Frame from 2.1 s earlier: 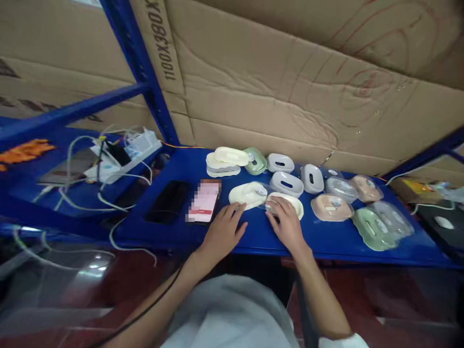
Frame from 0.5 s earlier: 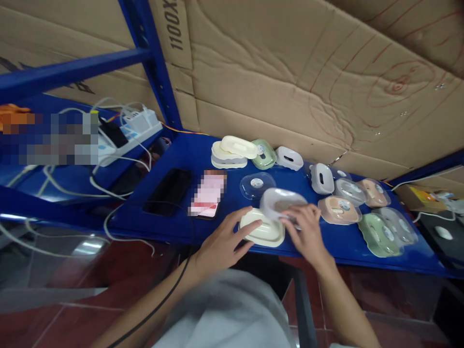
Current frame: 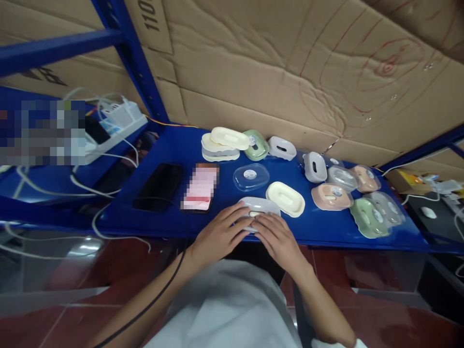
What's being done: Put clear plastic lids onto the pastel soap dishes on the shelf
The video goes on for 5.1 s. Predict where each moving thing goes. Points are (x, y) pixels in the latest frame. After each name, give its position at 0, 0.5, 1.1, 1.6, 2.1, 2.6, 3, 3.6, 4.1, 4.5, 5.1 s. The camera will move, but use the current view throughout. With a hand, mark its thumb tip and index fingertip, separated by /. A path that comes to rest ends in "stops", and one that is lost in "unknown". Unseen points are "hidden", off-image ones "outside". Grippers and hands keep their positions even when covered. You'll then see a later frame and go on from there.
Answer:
cream soap dish base: (285, 199) (285, 199) (285, 199) (285, 199) (285, 199) (285, 199) (285, 199) (263, 206) (256, 211) (258, 223) (256, 225)
grey slotted soap dish tray: (259, 210) (254, 212) (248, 209) (251, 208) (251, 208) (251, 207) (249, 197) (252, 172) stops
clear plastic lid: (251, 178) (249, 177) (242, 186) (250, 199) (251, 204) (250, 204) (249, 194) (252, 169) stops
grey slotted soap dish tray: (282, 148) (282, 148) (282, 148) (282, 148) (282, 148) (282, 148) (282, 148) (282, 148) (288, 166) (261, 209) (259, 212)
left hand: (245, 231)/(255, 220) (242, 228)/(249, 220) (243, 223)/(246, 201) (244, 223)/(244, 196) (243, 223)/(242, 195) (242, 222)/(243, 194) (240, 218)/(241, 194) (249, 228)/(260, 210) (243, 224)/(248, 205) (241, 223)/(251, 203) (244, 227)/(251, 217)
right hand: (259, 237)/(249, 224) (254, 188)/(245, 167) (247, 205)/(244, 183) (270, 218)/(259, 208) (271, 217)/(262, 210) (261, 225)/(257, 206) (262, 209)/(253, 191) (277, 194)/(274, 176) (291, 186)/(287, 174) (263, 227)/(254, 213) (247, 156)/(241, 147)

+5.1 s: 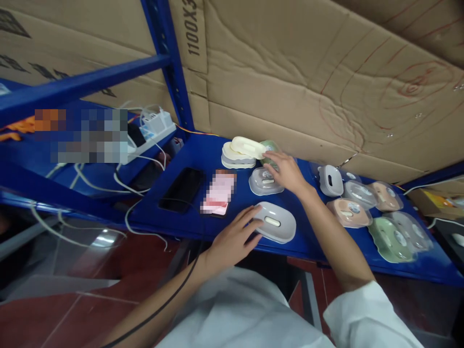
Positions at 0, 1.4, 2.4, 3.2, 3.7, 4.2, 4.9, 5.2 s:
grey slotted soap dish tray: (274, 221) (277, 222) (277, 220) (276, 227) (276, 225) (277, 227) (276, 227) (287, 218)
clear plastic lid: hidden (293, 207) (278, 216) (278, 224) (277, 222) (278, 224) (276, 224) (287, 216)
left hand: (260, 235)/(267, 226) (257, 232)/(264, 209) (256, 235)/(260, 209) (264, 240)/(270, 219) stops
right hand: (266, 165)/(260, 157) (296, 228)/(303, 211) (287, 238)/(292, 222) (286, 246)/(288, 227) (287, 245)/(285, 226) (281, 246)/(282, 225) (279, 248)/(280, 226) (288, 236)/(293, 214)

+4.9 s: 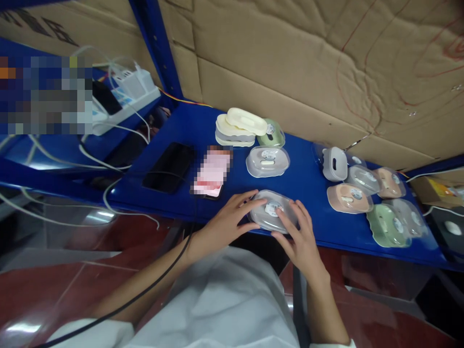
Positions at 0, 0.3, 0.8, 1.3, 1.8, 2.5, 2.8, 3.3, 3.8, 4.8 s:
grey slotted soap dish tray: (273, 212) (284, 203) (309, 147) stops
clear plastic lid: (273, 209) (285, 200) (310, 143) (308, 147) stops
green slotted soap dish tray: (272, 134) (272, 134) (272, 134) (273, 132) (283, 132) (281, 131) (281, 131) (281, 131) (281, 131) (310, 127)
clear plastic lid: (270, 130) (270, 130) (270, 130) (271, 129) (282, 132) (311, 134) (319, 147) stops
cream soap dish base: (246, 121) (246, 121) (246, 121) (246, 121) (246, 121) (246, 121) (246, 121) (246, 121) (274, 159) (266, 210)
left hand: (257, 224)/(266, 201) (255, 219)/(265, 199) (255, 218)/(264, 208) (254, 221)/(263, 214) (255, 220)/(263, 214) (255, 221)/(264, 215) (256, 221)/(263, 215) (256, 220)/(263, 216) (254, 220)/(255, 197) (255, 222)/(265, 206)
right hand: (274, 231)/(277, 210) (284, 220)/(292, 199) (292, 147)/(291, 136) (266, 142)/(277, 124) (289, 137)/(293, 125) (311, 140)/(317, 129) (323, 156)/(322, 150) (271, 135)/(265, 130) (285, 182)/(278, 174) (319, 159)/(315, 159)

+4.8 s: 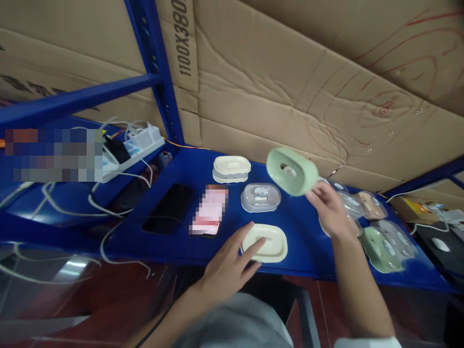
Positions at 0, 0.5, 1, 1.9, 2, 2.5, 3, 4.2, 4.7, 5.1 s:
green slotted soap dish tray: (291, 171) (270, 244) (270, 243) (266, 239) (267, 239) (268, 242) (268, 242) (293, 201) stops
clear plastic lid: (307, 179) (307, 179) (307, 179) (308, 179) (311, 183) (270, 229) (266, 236) (293, 198) stops
cream soap dish base: (265, 243) (269, 259) (267, 256) (264, 253) (265, 255) (265, 255) hidden hidden hidden hidden
grey slotted soap dish tray: (325, 191) (325, 191) (325, 191) (325, 191) (325, 191) (325, 191) (325, 191) (325, 190) (275, 221) (250, 229)
left hand: (255, 257)/(263, 239) (256, 262)/(261, 236) (259, 259)/(261, 236) (254, 255)/(258, 232) (254, 255)/(257, 226) (255, 256)/(256, 222) (256, 255)/(256, 230) (265, 248)/(271, 224) (255, 250)/(262, 227) (251, 247)/(258, 236)
right hand: (304, 192)/(301, 191) (296, 250)/(293, 235) (276, 262)/(273, 241) (301, 182)/(305, 183) (308, 186)/(310, 187) (290, 242)/(294, 226) (272, 260)/(269, 238) (317, 190)/(322, 192) (290, 243)/(279, 230) (323, 191)/(320, 187)

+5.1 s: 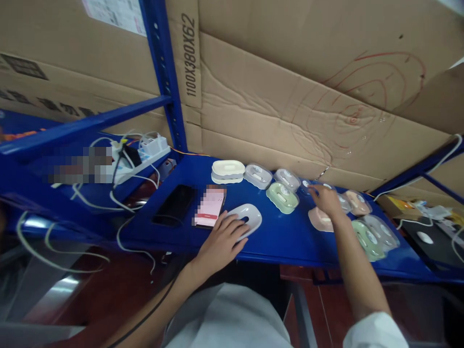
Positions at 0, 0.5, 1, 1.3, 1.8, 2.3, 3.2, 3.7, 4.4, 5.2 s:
grey slotted soap dish tray: (244, 219) (244, 213) (242, 221) (245, 221) (246, 226) (252, 216) (250, 222) (252, 223) (254, 228) (256, 231)
clear plastic lid: (326, 188) (316, 184) (311, 185) (306, 186) (306, 186) (306, 186) (306, 186) (306, 184) (255, 224) (257, 227)
cream soap dish base: (228, 168) (228, 168) (228, 168) (228, 168) (238, 164) (253, 232) (250, 236) (253, 238) hidden hidden
left hand: (245, 238)/(252, 229) (246, 238)/(252, 229) (247, 241)/(252, 231) (246, 240)/(251, 231) (248, 248)/(253, 237) (250, 231)/(255, 222) (245, 242)/(255, 231) (243, 241)/(252, 233) (246, 251)/(242, 209) (246, 249)/(249, 216)
right hand: (310, 191)/(308, 187) (313, 179)/(317, 173) unknown

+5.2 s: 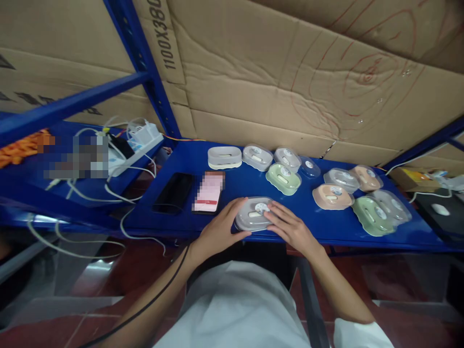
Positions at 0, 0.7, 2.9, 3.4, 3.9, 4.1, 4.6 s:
grey slotted soap dish tray: (255, 215) (255, 215) (325, 162) stops
clear plastic lid: (257, 211) (256, 213) (326, 160) stops
grey slotted soap dish tray: (225, 156) (225, 156) (228, 154) (245, 171) (254, 195) stops
cream soap dish base: (225, 166) (225, 166) (225, 166) (225, 166) (225, 166) (225, 159) (228, 157)
left hand: (248, 231)/(249, 200) (247, 234)/(247, 202) (220, 162)/(224, 158) (238, 181)/(242, 179) (234, 178)/(237, 172) (222, 163)/(224, 156) (230, 160)/(228, 154)
right hand: (270, 230)/(263, 215) (270, 230)/(263, 218) (319, 158)/(321, 156) (312, 167)/(310, 162) (302, 170)/(305, 164) (305, 165)/(310, 159) (256, 216)/(248, 200)

